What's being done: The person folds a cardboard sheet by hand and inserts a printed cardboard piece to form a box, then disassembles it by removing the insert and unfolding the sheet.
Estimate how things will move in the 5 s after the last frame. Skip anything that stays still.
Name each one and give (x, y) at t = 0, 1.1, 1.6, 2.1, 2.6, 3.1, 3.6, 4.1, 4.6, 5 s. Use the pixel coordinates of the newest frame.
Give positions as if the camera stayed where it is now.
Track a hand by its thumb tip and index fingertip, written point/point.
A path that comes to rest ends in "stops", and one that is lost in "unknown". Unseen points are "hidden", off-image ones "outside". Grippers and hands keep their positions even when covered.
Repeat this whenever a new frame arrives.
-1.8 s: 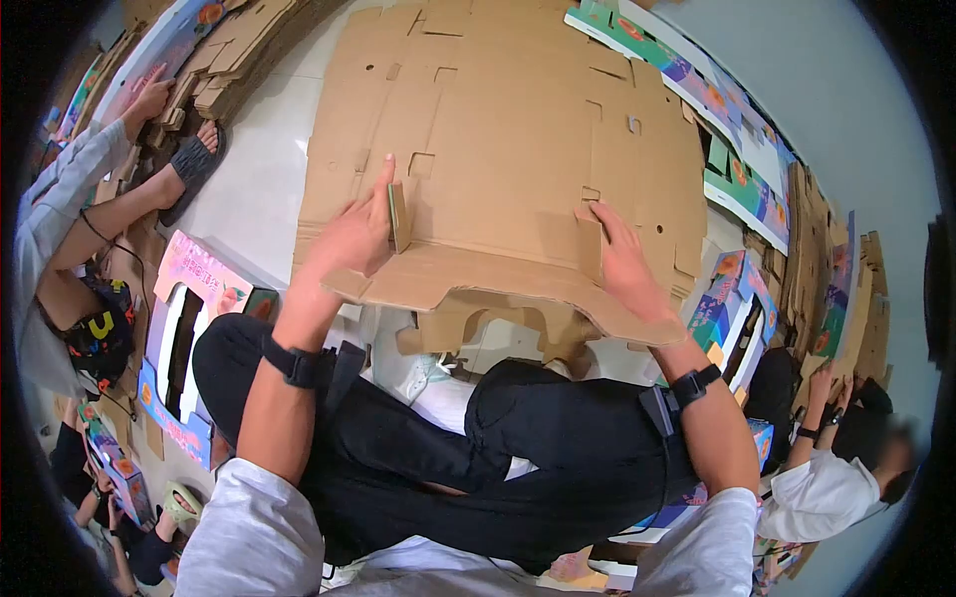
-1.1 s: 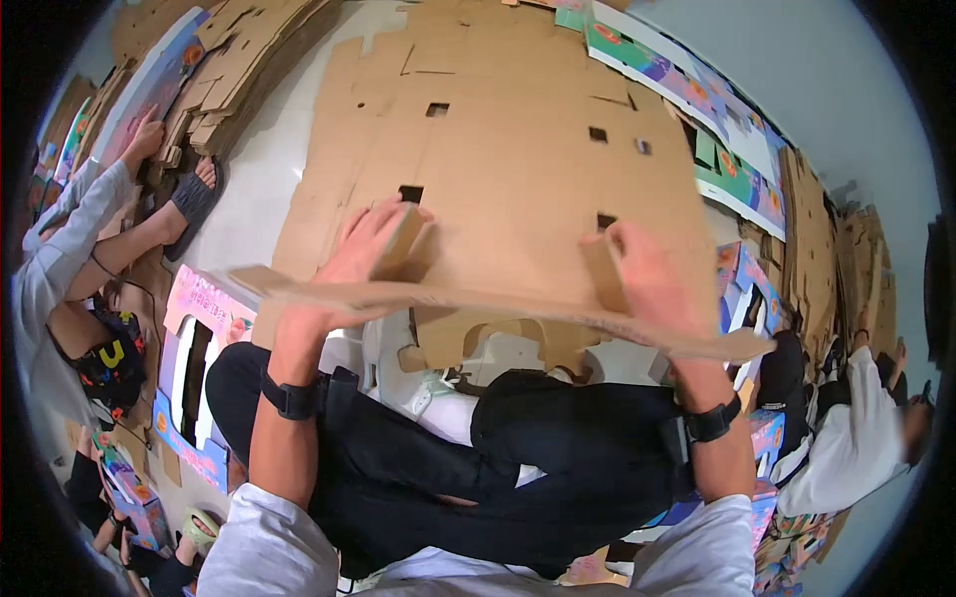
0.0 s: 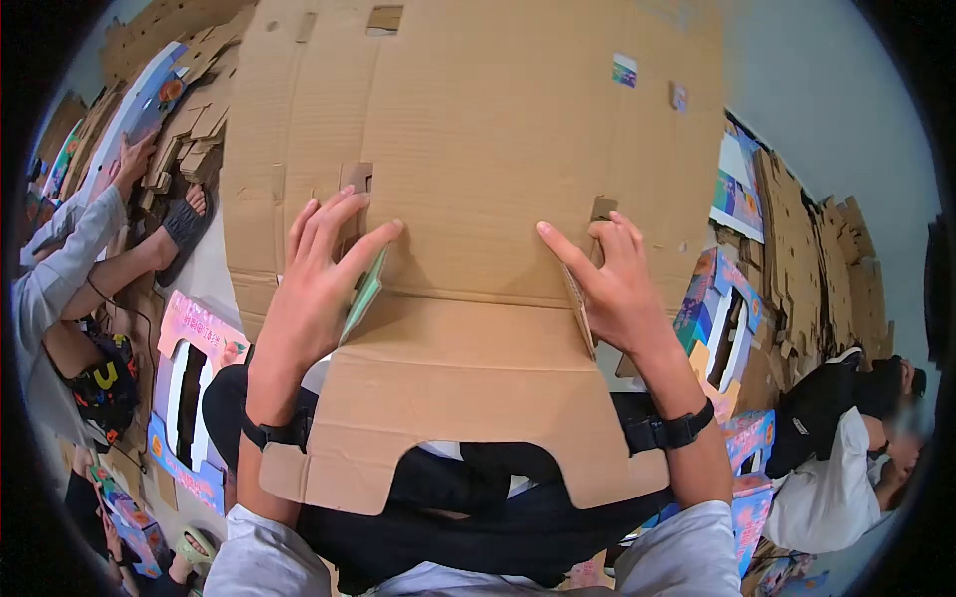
printed cardboard fruit box blank: (478, 209) (484, 211) (472, 202) (470, 214) (477, 218) (495, 230) (500, 227) (490, 219) stops
left hand: (355, 280)/(391, 225) (393, 316)/(403, 287) (380, 304)/(385, 279) (349, 294)/(350, 270) (401, 325)/(396, 307) (408, 338)/(400, 324) (419, 341)/(408, 326) (417, 331)/(409, 245) (361, 302)/(358, 250) (330, 297)/(307, 249)
right hand: (579, 276)/(541, 227) (604, 290)/(626, 246) (663, 254)/(639, 232) (627, 292)/(623, 254) (617, 261)/(613, 258) (593, 288)/(591, 307) (551, 298)/(552, 317) (524, 312)/(516, 313) (514, 310)/(491, 315) (516, 305)/(493, 310)

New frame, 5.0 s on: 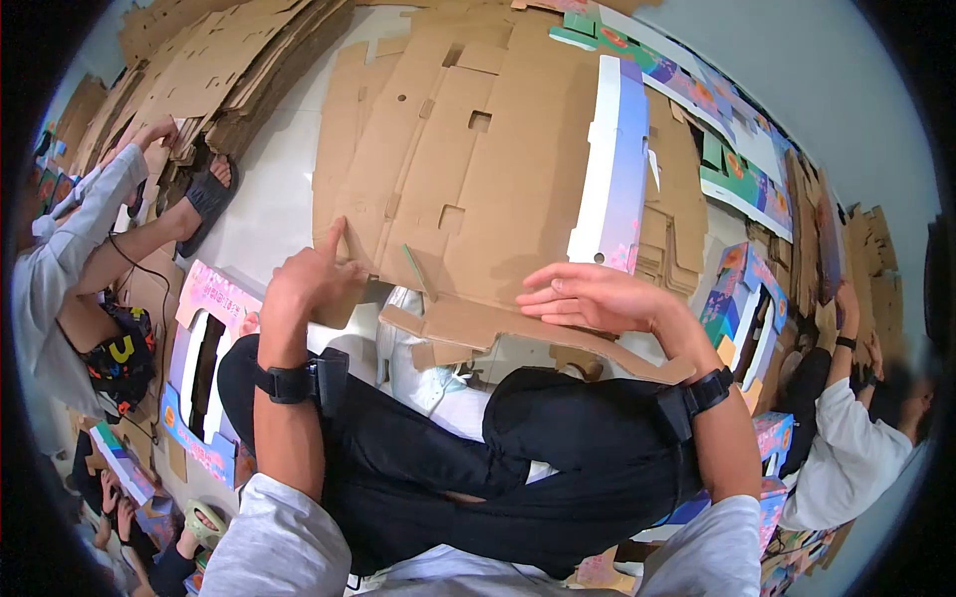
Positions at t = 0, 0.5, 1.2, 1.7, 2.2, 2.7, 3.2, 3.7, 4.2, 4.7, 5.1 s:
printed cardboard fruit box blank: (520, 197) (526, 196) (528, 194) (524, 197) (548, 193) (558, 201) (557, 204) (561, 201) (563, 199) (554, 194) (543, 203)
left hand: (358, 269)/(335, 220) (332, 192)/(331, 188) (377, 219)/(360, 171) (397, 263)/(394, 235) (508, 327)/(517, 300) (521, 325)/(523, 308) (512, 324)/(517, 308) (476, 354)/(506, 304) (520, 310)/(504, 293) (469, 250)/(425, 209) (456, 229)/(411, 175)
right hand: (552, 284)/(527, 288) (552, 280)/(526, 283) (553, 280)/(526, 282) (556, 283)/(529, 286) (558, 284)/(533, 296) (553, 288)/(533, 297) (543, 298)/(516, 277) (555, 281)/(525, 286) (685, 201)/(649, 204) (613, 251)/(618, 229) (532, 305)/(544, 306)

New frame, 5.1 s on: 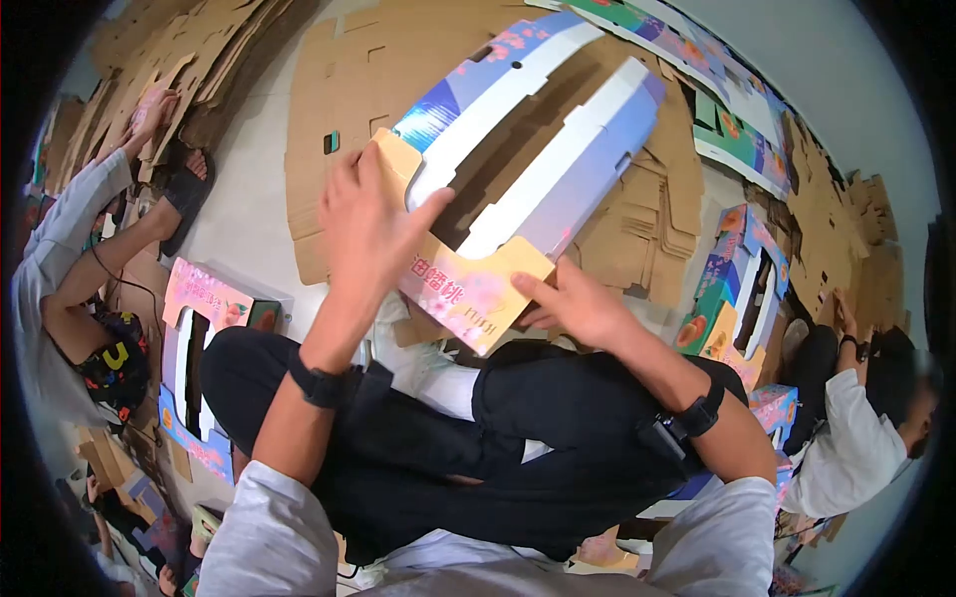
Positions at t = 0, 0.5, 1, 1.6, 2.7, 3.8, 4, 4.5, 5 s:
printed cardboard fruit box blank: (520, 164) (543, 207) (551, 234) (550, 241) (563, 234) (555, 238) stops
left hand: (427, 198)/(376, 145) (460, 209)/(423, 123) (475, 177)/(448, 133) (482, 183)/(452, 140) (497, 359)/(533, 303) (507, 362)/(514, 348) (503, 368)/(508, 356) (516, 362)/(523, 340) (522, 359)/(528, 341)
right hand: (514, 274)/(529, 275) (480, 328)/(489, 336) (472, 384)/(491, 394) (508, 318)/(512, 283) (546, 337)/(511, 272) (541, 337)/(515, 261) (542, 338)/(515, 261) (541, 334)/(516, 261) (536, 340)/(512, 263)

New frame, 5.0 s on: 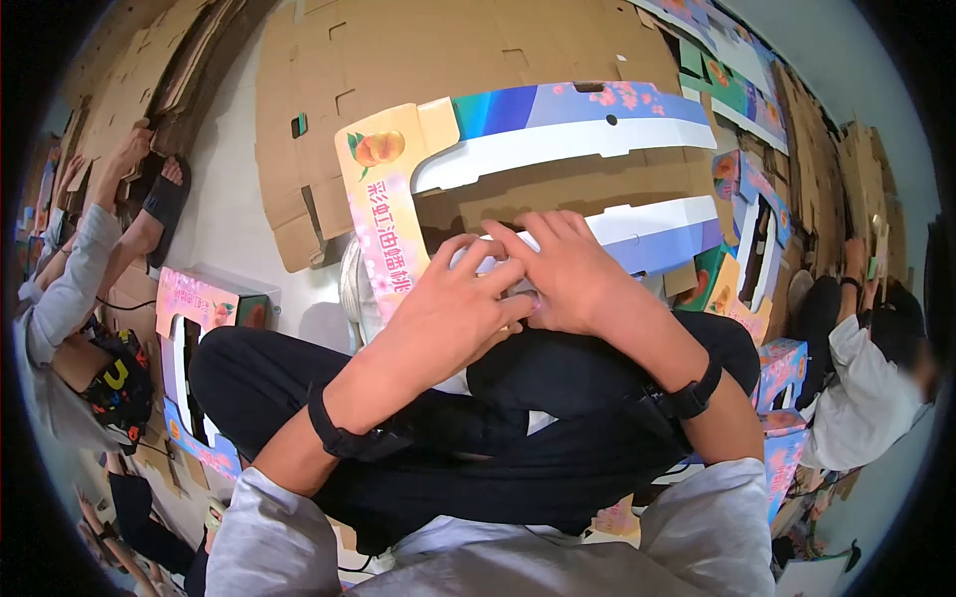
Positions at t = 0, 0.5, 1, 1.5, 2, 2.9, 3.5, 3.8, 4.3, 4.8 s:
printed cardboard fruit box blank: (535, 194) (540, 195) (542, 195) (543, 176) (510, 126) (454, 141) (483, 134) (480, 132) (471, 135) (481, 107)
left hand: (513, 327)/(517, 308) (510, 324)/(507, 308) (512, 324)/(525, 277) (491, 303)/(514, 243) (416, 229)/(445, 181) (380, 186)/(354, 159) (363, 195)/(399, 119) (387, 214)/(461, 161) (411, 212)/(419, 183) (368, 156)/(339, 135)
right hand: (528, 305)/(494, 226) (532, 298)/(497, 223) (527, 296)/(499, 223) (545, 284)/(515, 203) (631, 228)/(633, 149) (408, 302)/(378, 199) (556, 190)/(525, 171) (544, 166)/(529, 155) (508, 174)/(506, 164) (570, 152)/(572, 101)

